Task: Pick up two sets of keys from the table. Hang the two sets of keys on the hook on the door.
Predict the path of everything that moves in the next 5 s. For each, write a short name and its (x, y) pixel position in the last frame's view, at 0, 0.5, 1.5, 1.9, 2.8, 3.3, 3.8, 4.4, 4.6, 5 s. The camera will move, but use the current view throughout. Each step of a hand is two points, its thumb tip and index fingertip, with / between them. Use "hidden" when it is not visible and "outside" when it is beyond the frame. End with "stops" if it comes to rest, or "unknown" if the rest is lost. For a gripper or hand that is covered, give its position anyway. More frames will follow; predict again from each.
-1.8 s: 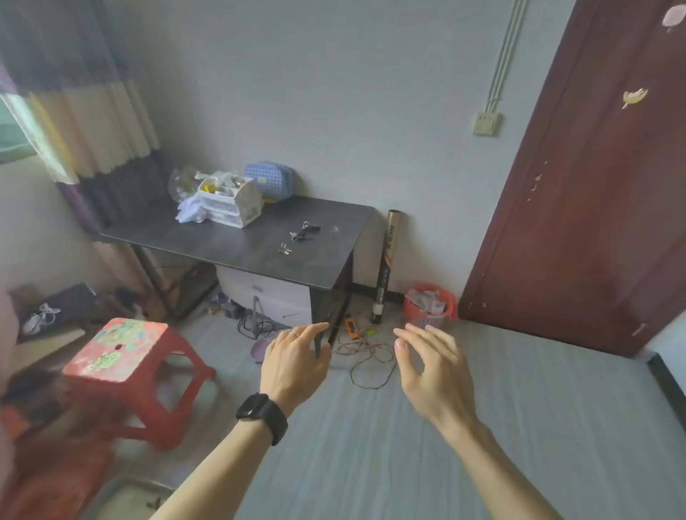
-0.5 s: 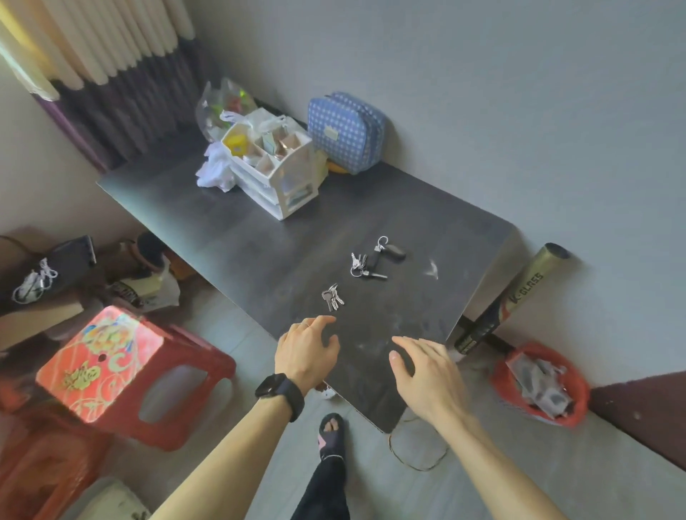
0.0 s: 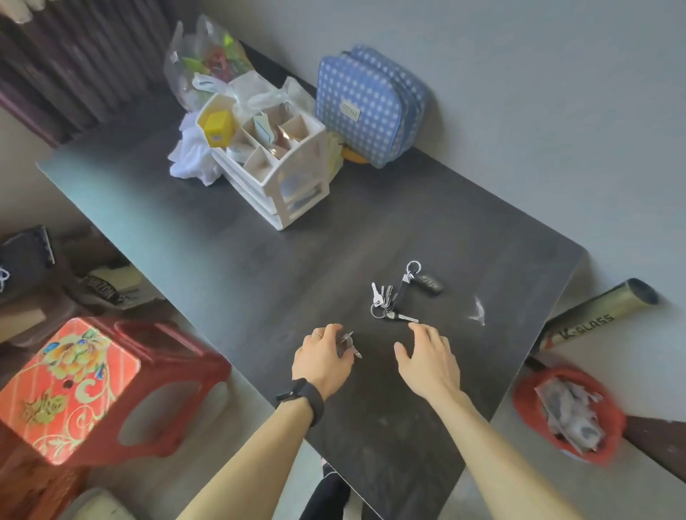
small silver keys on a ring: (349, 344) (350, 349) (633, 372) outside hidden hidden hidden hidden hidden hidden
key bunch with a black-headed key: (385, 306) (375, 306) outside outside hidden hidden hidden hidden hidden hidden
left hand: (349, 347)/(342, 328) (346, 335)/(345, 337) (673, 384)/(649, 387) outside unknown
right hand: (400, 342)/(410, 325) (384, 323)/(376, 314) outside outside unknown

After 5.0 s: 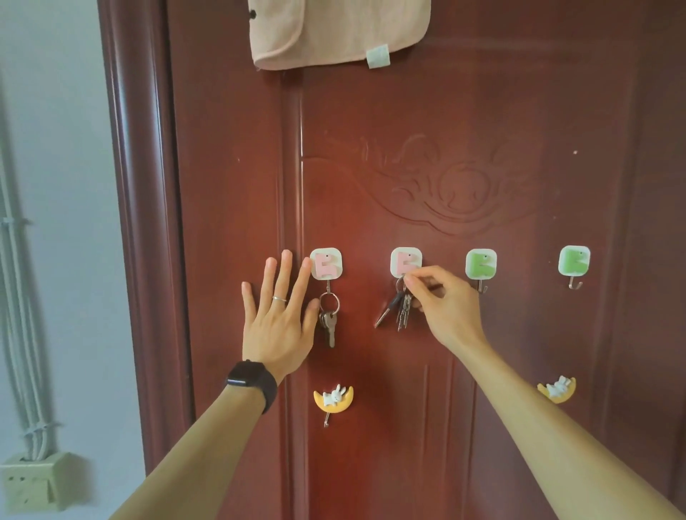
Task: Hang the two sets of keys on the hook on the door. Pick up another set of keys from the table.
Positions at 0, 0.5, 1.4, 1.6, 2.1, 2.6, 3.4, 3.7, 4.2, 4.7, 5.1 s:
left hand: (309, 301)/(302, 260) (308, 300)/(301, 261) outside outside unknown
right hand: (410, 279)/(405, 278) (414, 295)/(409, 291) outside outside unknown

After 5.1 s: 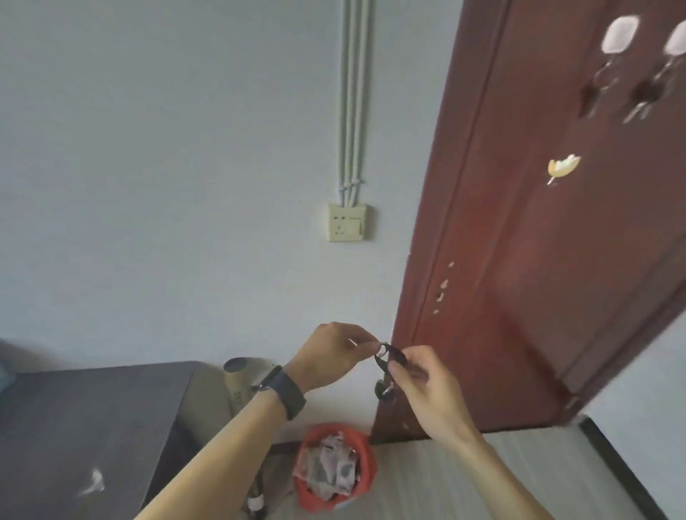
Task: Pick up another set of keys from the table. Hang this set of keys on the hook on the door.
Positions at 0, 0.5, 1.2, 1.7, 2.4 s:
black key fob with strap: (386, 375) outside (684, 255) outside (677, 142)
left hand: (378, 342)/(379, 349) outside/(672, 314) outside outside (666, 92)/outside
right hand: (391, 368)/(395, 366) outside outside outside outside

